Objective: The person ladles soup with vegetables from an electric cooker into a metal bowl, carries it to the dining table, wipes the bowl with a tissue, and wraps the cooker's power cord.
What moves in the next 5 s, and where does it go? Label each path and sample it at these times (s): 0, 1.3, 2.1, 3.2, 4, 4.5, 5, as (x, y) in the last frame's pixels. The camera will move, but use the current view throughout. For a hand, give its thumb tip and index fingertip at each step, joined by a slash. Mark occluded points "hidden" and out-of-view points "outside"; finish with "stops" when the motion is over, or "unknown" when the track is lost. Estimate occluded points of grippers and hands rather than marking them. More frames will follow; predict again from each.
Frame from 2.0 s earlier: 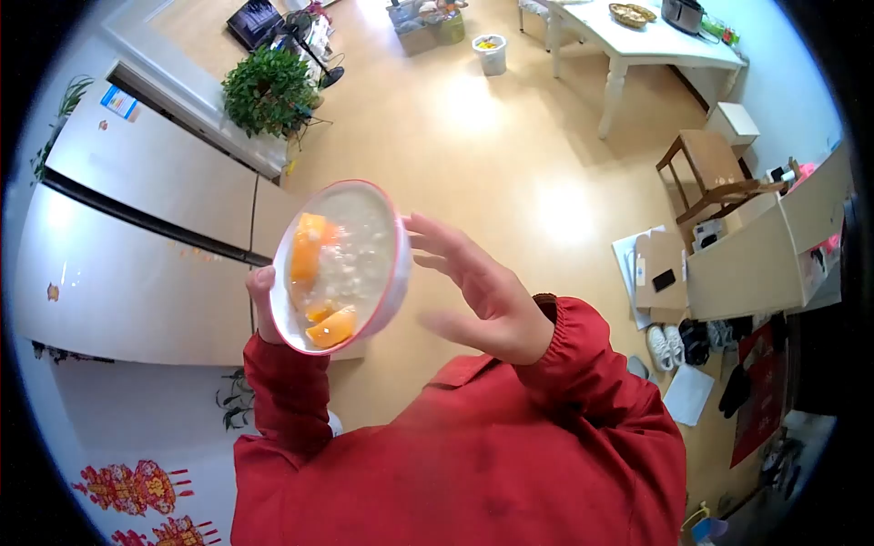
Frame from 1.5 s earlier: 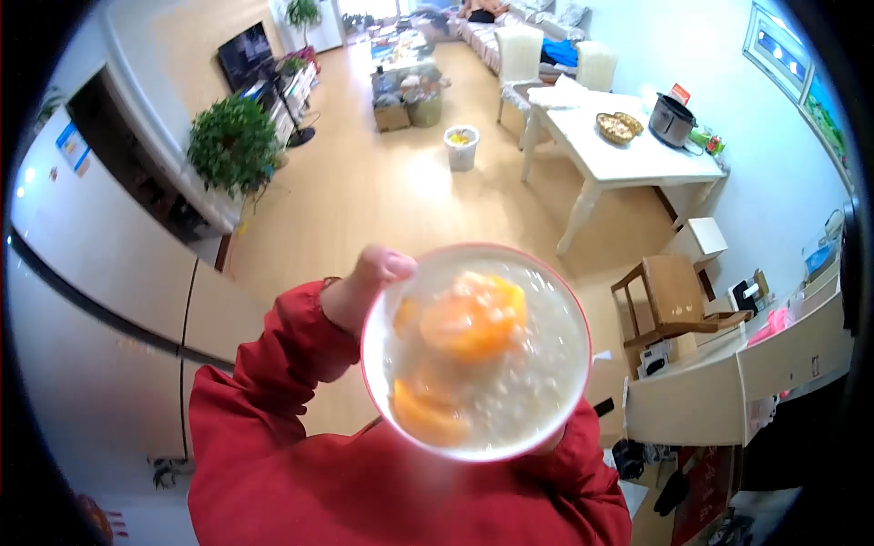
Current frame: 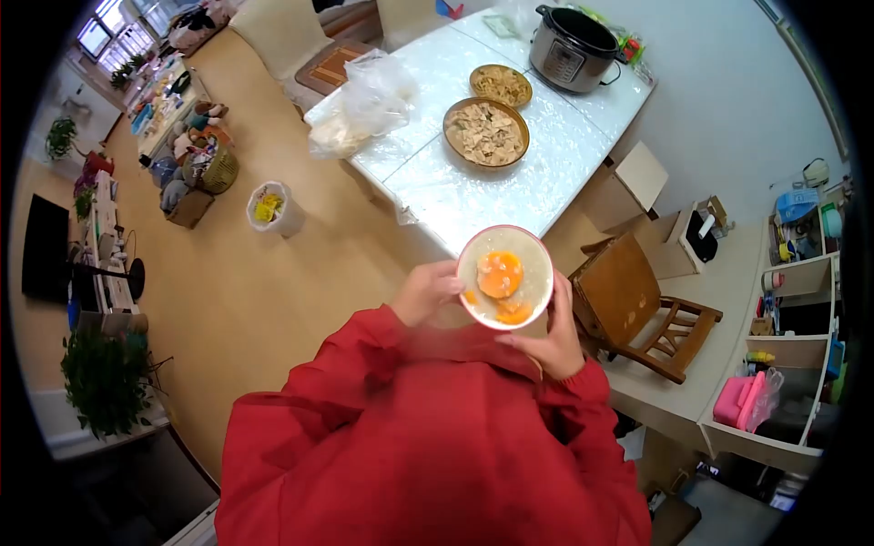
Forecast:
white bowl with red rim: (505, 277) (507, 196) (507, 196) (507, 196) (507, 196) (507, 196) hidden
left hand: (463, 281)/(474, 268) (487, 218)/(485, 224) (434, 382)/(441, 392) (439, 362)/(442, 374) (443, 368)/(448, 375) (482, 448)/(489, 449) (545, 482)/(552, 473)
right hand: (502, 338)/(544, 264) (538, 197)/(530, 177) (502, 159)/(503, 154) (516, 138)/(516, 138) (669, 80)/(660, 79) (475, 340)/(455, 370) (367, 426)/(383, 426)

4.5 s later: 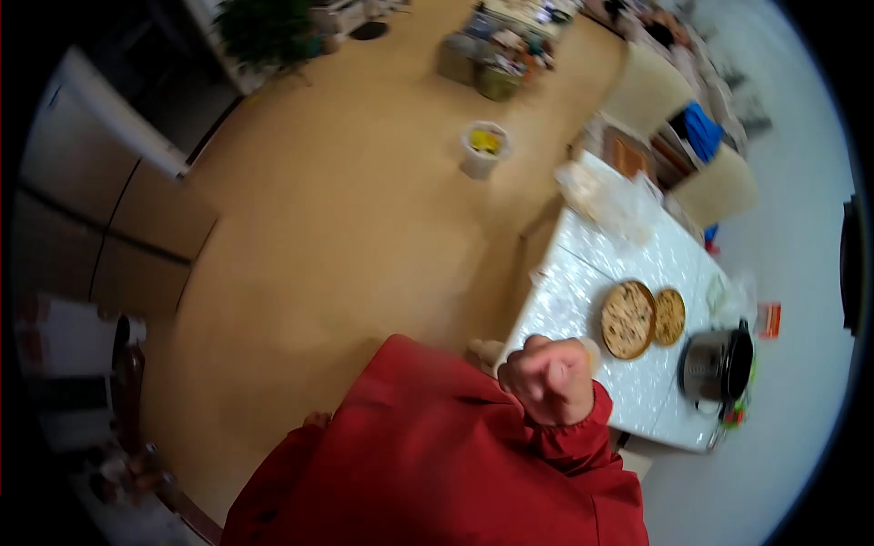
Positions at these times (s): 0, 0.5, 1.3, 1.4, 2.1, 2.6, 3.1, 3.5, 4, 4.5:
stainless steel bowl: hidden hidden (138, 359) (138, 359) (138, 359) (138, 359) (138, 359) (138, 359) (138, 357) (117, 357)
left hand: (328, 412)/(327, 418) (305, 480)/(315, 484) (217, 466)/(226, 467) (222, 467)/(231, 469) (113, 424)/(117, 425) (134, 383)/(138, 386) (162, 391)/(164, 395) (145, 377)/(147, 378) (141, 363)/(140, 367) (119, 363)/(121, 364)
right hand: (559, 373)/(517, 367) (328, 296)/(335, 312) (163, 314)/(172, 312) (139, 332)/(147, 329) (129, 331)/(137, 338) (132, 327)/(140, 327) (167, 347)/(172, 349) (147, 313)/(150, 315) (125, 323)/(127, 321) (133, 324)/(130, 324)

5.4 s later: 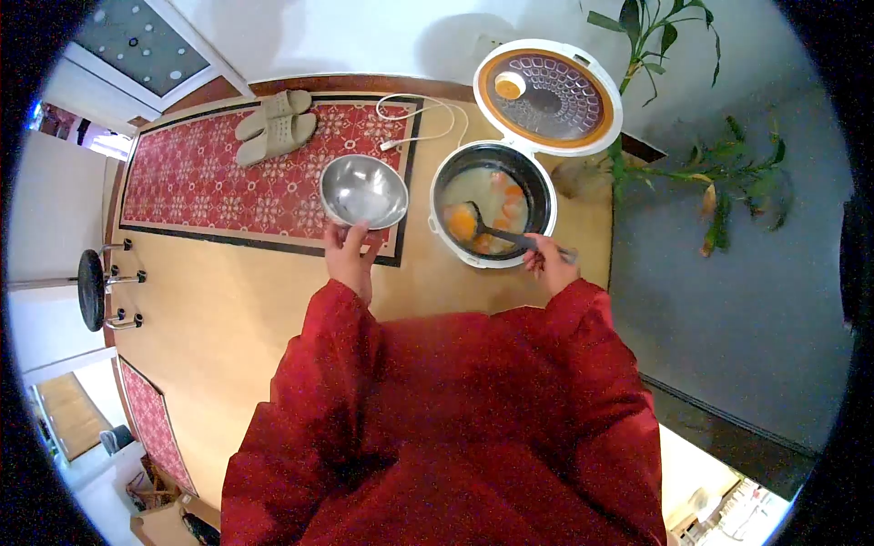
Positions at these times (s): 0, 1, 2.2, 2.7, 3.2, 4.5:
stainless steel bowl: (363, 192) (512, 183) (402, 169) (379, 172) (399, 163) (482, 186)
black ladle: (513, 238) (567, 247) (538, 221) (481, 224) (516, 239) (571, 225)
left hand: (361, 224)/(348, 215) (489, 205)/(469, 177) (374, 201)/(359, 178) (349, 206)/(338, 184) (378, 197)/(366, 173) (450, 204)/(436, 176)
right hand: (538, 235)/(525, 236) (578, 300)/(588, 270) (559, 254)/(555, 233) (484, 250)/(479, 231) (544, 233)/(530, 235) (609, 267)/(594, 243)

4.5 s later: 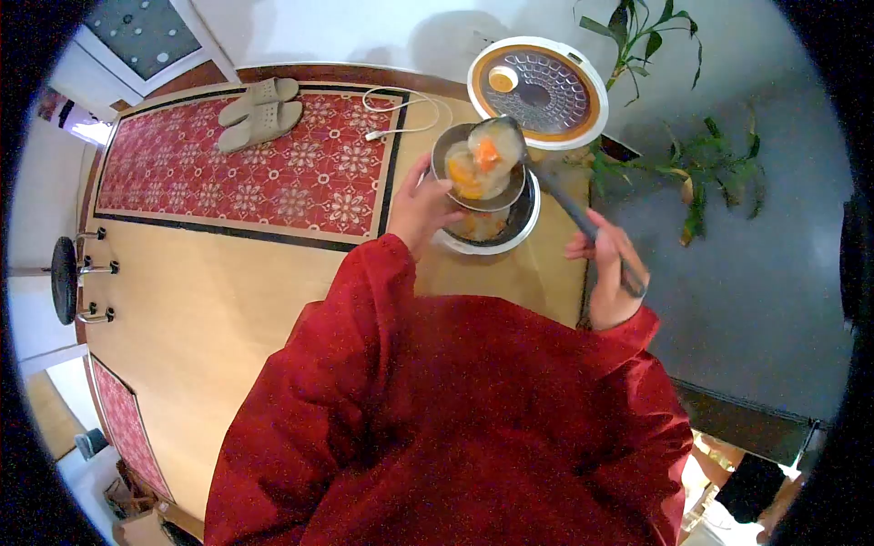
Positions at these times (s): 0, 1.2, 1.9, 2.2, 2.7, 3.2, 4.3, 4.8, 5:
stainless steel bowl: (477, 169) (453, 149) (392, 144) (383, 143) (396, 144) (412, 153) (470, 160) (463, 159) (461, 160)
black ladle: (567, 202) (567, 192) (510, 205) (517, 229) (499, 229) (578, 203) (545, 218) stops
left hand: (447, 184)/(430, 159) (420, 172)/(407, 144) (362, 175)/(355, 148) (353, 176)/(348, 150) (366, 178)/(357, 149) (392, 179)/(372, 155) (435, 178)/(419, 149) (424, 179)/(414, 148) (421, 179)/(411, 150)
right hand: (607, 236)/(591, 217) (614, 258)/(602, 226) (521, 232)/(515, 223) (521, 253)/(516, 239) (532, 230)/(514, 227) (624, 204)/(602, 204) (563, 281)/(559, 252) (572, 302)/(557, 281) (563, 306)/(562, 279)

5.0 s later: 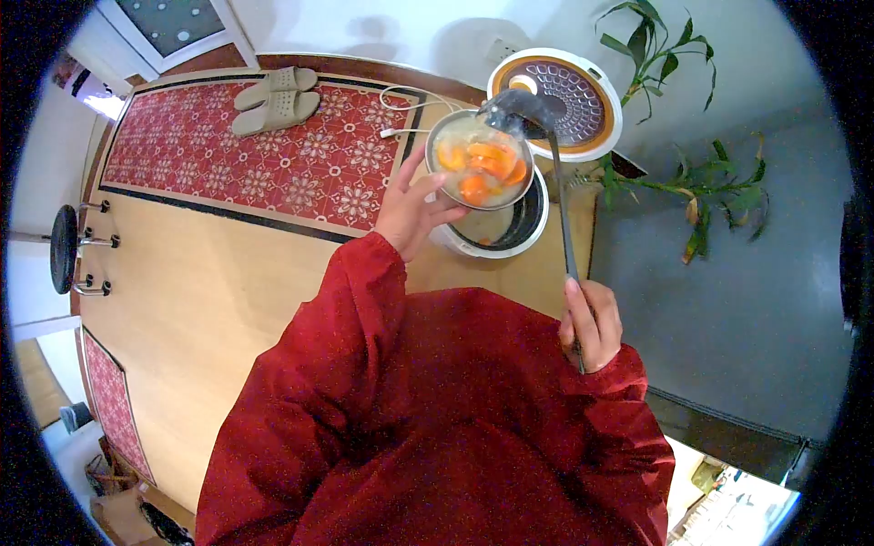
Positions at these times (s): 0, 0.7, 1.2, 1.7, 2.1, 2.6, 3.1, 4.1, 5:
stainless steel bowl: (479, 161) (440, 143) (381, 132) (406, 132) (412, 132) (429, 142) (488, 163) stops
black ladle: (564, 222) (587, 205) (476, 213) (505, 229) (519, 221) (598, 194) (616, 177) (568, 212) (609, 224)
left hand: (440, 176)/(431, 148) (403, 166)/(395, 139) (342, 164)/(344, 139) (369, 161)/(370, 135) (384, 158)/(374, 132) (402, 163)/(395, 138) (455, 178)/(446, 153) (456, 172)/(447, 146) (455, 176)/(445, 145)
right hand: (570, 310)/(572, 282) (613, 265)/(606, 237) (475, 236)/(473, 220) (525, 227)/(513, 228) (553, 217)/(536, 218) (646, 194)/(622, 192) (678, 189)/(648, 181) (579, 278)/(581, 248) (641, 253)/(626, 236)

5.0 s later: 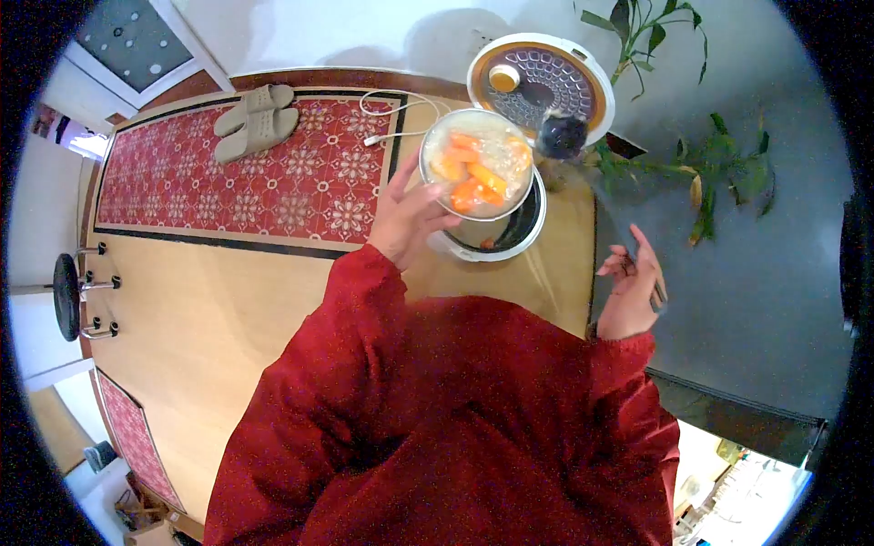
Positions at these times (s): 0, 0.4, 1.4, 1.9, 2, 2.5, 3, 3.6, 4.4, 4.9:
stainless steel bowl: (477, 165) (483, 172) (455, 181) (466, 188) (471, 190) (479, 194) (481, 192) (480, 197) (487, 211) (479, 196)
black ladle: (612, 218) (566, 226) (602, 221) (632, 225) (645, 224) (653, 216) (602, 211) (626, 201) (597, 192) (541, 225)
left hand: (439, 186)/(426, 151) (442, 187)/(436, 155) (428, 179)/(432, 167) (443, 185)/(442, 173) (449, 188)/(446, 175) (450, 194)/(447, 172) (450, 195)/(450, 171) (448, 196)/(446, 173) (456, 203)/(451, 182) (451, 190)/(448, 174)
right hand: (649, 248)/(631, 229) (603, 233)/(586, 229) (626, 213)/(615, 222) (657, 213)/(649, 224) (664, 215)/(658, 224) (703, 224)/(681, 221) (634, 210)/(621, 210) (685, 219)/(665, 213) (647, 209)/(624, 204) (560, 219)/(553, 227)

